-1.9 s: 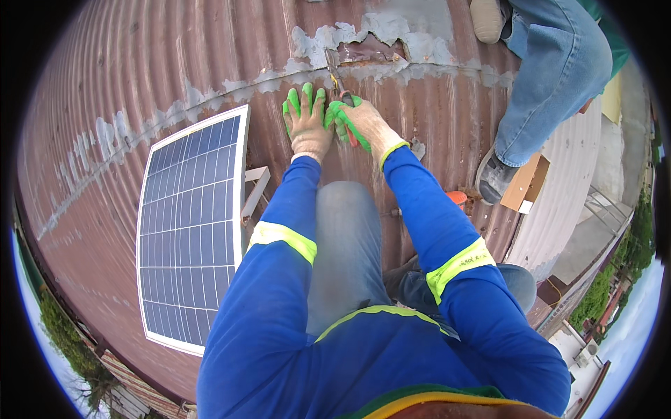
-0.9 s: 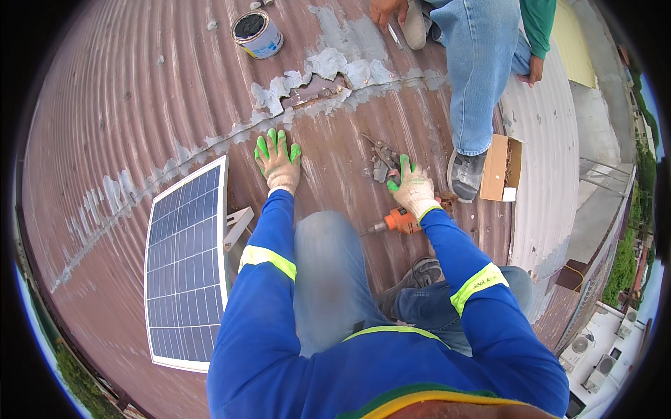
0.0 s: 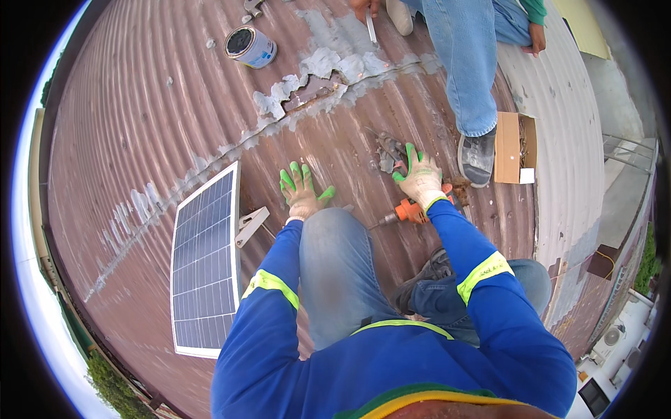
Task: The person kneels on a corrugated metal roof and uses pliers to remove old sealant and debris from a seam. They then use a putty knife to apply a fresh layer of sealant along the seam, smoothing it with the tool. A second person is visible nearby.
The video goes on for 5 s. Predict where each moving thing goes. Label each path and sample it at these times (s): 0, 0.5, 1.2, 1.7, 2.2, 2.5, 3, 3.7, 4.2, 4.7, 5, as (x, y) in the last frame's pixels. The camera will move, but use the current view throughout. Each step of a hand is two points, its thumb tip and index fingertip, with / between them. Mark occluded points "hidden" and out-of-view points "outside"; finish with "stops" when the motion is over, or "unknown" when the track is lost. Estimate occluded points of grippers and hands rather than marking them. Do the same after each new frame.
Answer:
red-handled pliers: (394, 151) (394, 151) (386, 134) (376, 113) (385, 106) (387, 106) (382, 109) (383, 108) (377, 116) (373, 117) (370, 124)
small scrap of old gray sealant: (341, 91) (341, 91) (341, 91) (341, 91) (329, 92) (331, 90) (331, 92) (329, 90) stops
right hand: (398, 176)/(412, 144) (383, 174)/(409, 139) (394, 165)/(396, 150) (387, 129)/(393, 129) (390, 110)/(396, 115) (389, 105)/(394, 114) (378, 114)/(393, 122) (382, 111)/(396, 118) (368, 123)/(388, 134) (362, 123)/(378, 133) (358, 130)/(367, 137)

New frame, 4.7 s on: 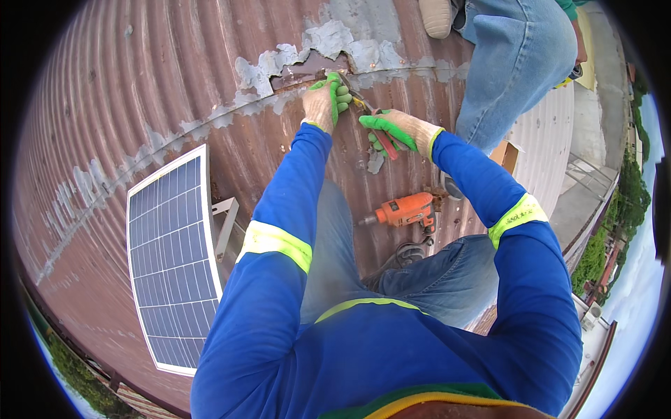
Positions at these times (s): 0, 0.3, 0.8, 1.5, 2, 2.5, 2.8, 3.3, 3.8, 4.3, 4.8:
red-handled pliers: (367, 109) (361, 115) (358, 111) (367, 124) (350, 119) (356, 120) (357, 116) (357, 109) (361, 103) (350, 109) (353, 110)
left hand: (334, 77)/(338, 80) (334, 75)/(338, 80) (328, 79)/(334, 82) (333, 65)/(332, 60) (326, 64)/(337, 59) (334, 77)/(341, 67) (333, 77)/(335, 71) (323, 65)/(327, 59) (328, 80)/(333, 69) (328, 80)/(332, 65) (329, 78)/(339, 62)
right hand: (361, 120)/(374, 133) (355, 127)/(360, 133) (360, 114)/(359, 129) (373, 129)/(362, 142) (359, 117)/(340, 134) (364, 122)/(352, 137) (364, 120)/(352, 135) (363, 106)/(355, 124) (358, 98)/(360, 120) (352, 104)/(346, 123) (345, 123)/(352, 133)

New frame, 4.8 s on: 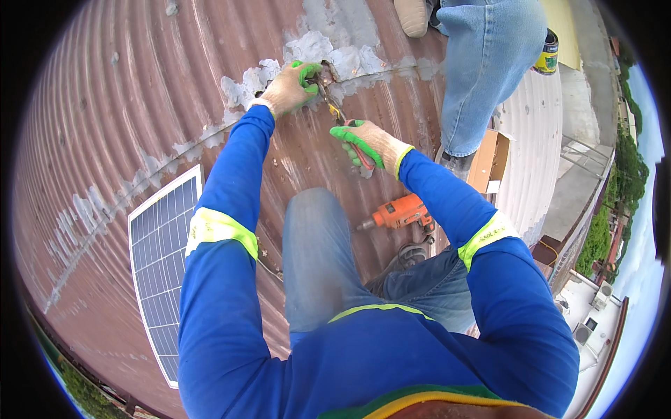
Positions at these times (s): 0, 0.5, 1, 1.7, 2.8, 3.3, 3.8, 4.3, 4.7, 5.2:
red-handled pliers: (340, 117) (348, 113) (349, 117) (346, 116) (351, 113) (383, 168) (398, 168) stops
small scrap of old gray sealant: hidden hidden (326, 83) (323, 83) (323, 77) (341, 109) (359, 147) stops
left hand: (313, 88)/(322, 71) (316, 86)/(320, 79) (328, 85)/(318, 94) (319, 81)/(317, 89) (324, 81)/(316, 94) (302, 103)/(295, 98) (318, 136)/(306, 109) (338, 137)/(325, 109) (336, 124)/(316, 94) (323, 124)/(307, 110)
right hand: (333, 131)/(341, 141) (349, 131)/(357, 135) (344, 128)/(349, 140) (341, 124)/(346, 136) (355, 127)/(363, 124) (390, 192)/(396, 183) (394, 194)/(415, 160) stops

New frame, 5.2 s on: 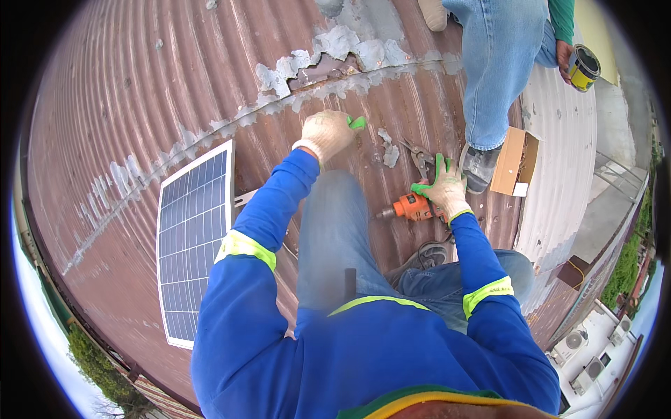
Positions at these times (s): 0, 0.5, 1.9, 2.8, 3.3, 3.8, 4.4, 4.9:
metal putty knife: hidden hidden (345, 12) (339, 46) (340, 60) (356, 58) (374, 63) (370, 63)
left hand: (350, 112)/(336, 99) (293, 93)/(281, 55) (306, 122)/(285, 110) stops
right hand: (417, 189)/(442, 154) (417, 190)/(442, 154) outside (361, 39)/(346, 37) (370, 61)/(349, 55) (391, 67)/(366, 58) (406, 74)/(391, 66) (396, 80)/(385, 71)

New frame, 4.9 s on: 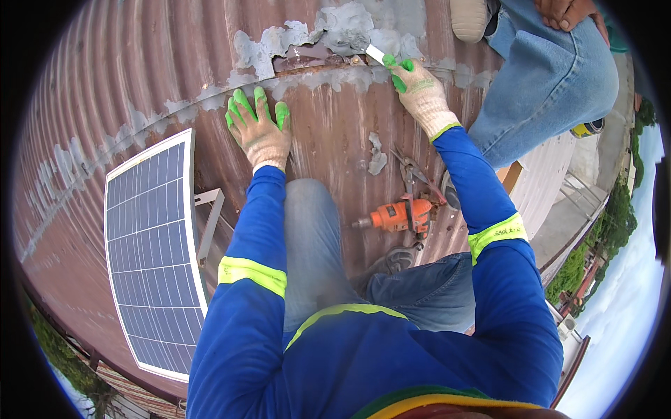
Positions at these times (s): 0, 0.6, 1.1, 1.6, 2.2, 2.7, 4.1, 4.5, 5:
metal putty knife: (374, 52) (375, 48) (357, 58) (377, 74) (383, 67) (384, 74) (314, 52) (300, 61) (286, 57)
right hand: (399, 79)/(389, 65) (397, 78)/(387, 63) (388, 81)/(378, 68) (396, 106)/(388, 90) (404, 98)/(394, 82) (408, 100)/(396, 87) (283, 84)/(309, 63) (277, 100)/(302, 70) (267, 95)/(290, 66)

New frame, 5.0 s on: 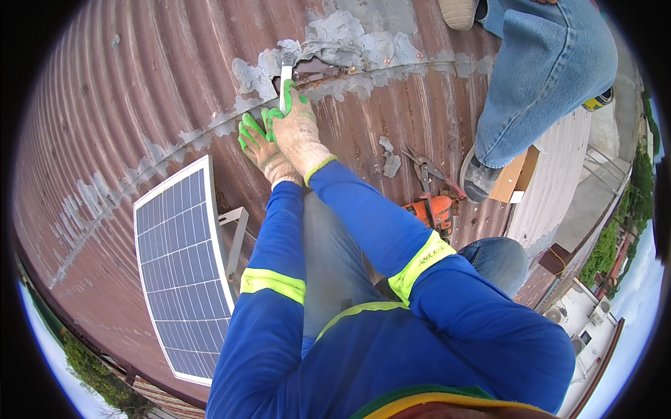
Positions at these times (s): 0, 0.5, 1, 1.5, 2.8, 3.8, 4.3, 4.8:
metal putty knife: (286, 75) (311, 73) (276, 86) (340, 70) (351, 89) (371, 86) (371, 62) (371, 63)
right hand: (275, 114)/(292, 83) (285, 112)/(308, 87) (256, 122)/(267, 101) (361, 108)/(351, 85) (372, 123)/(360, 104) (396, 118)/(383, 103) (400, 92)/(385, 76) (401, 73)/(387, 63)

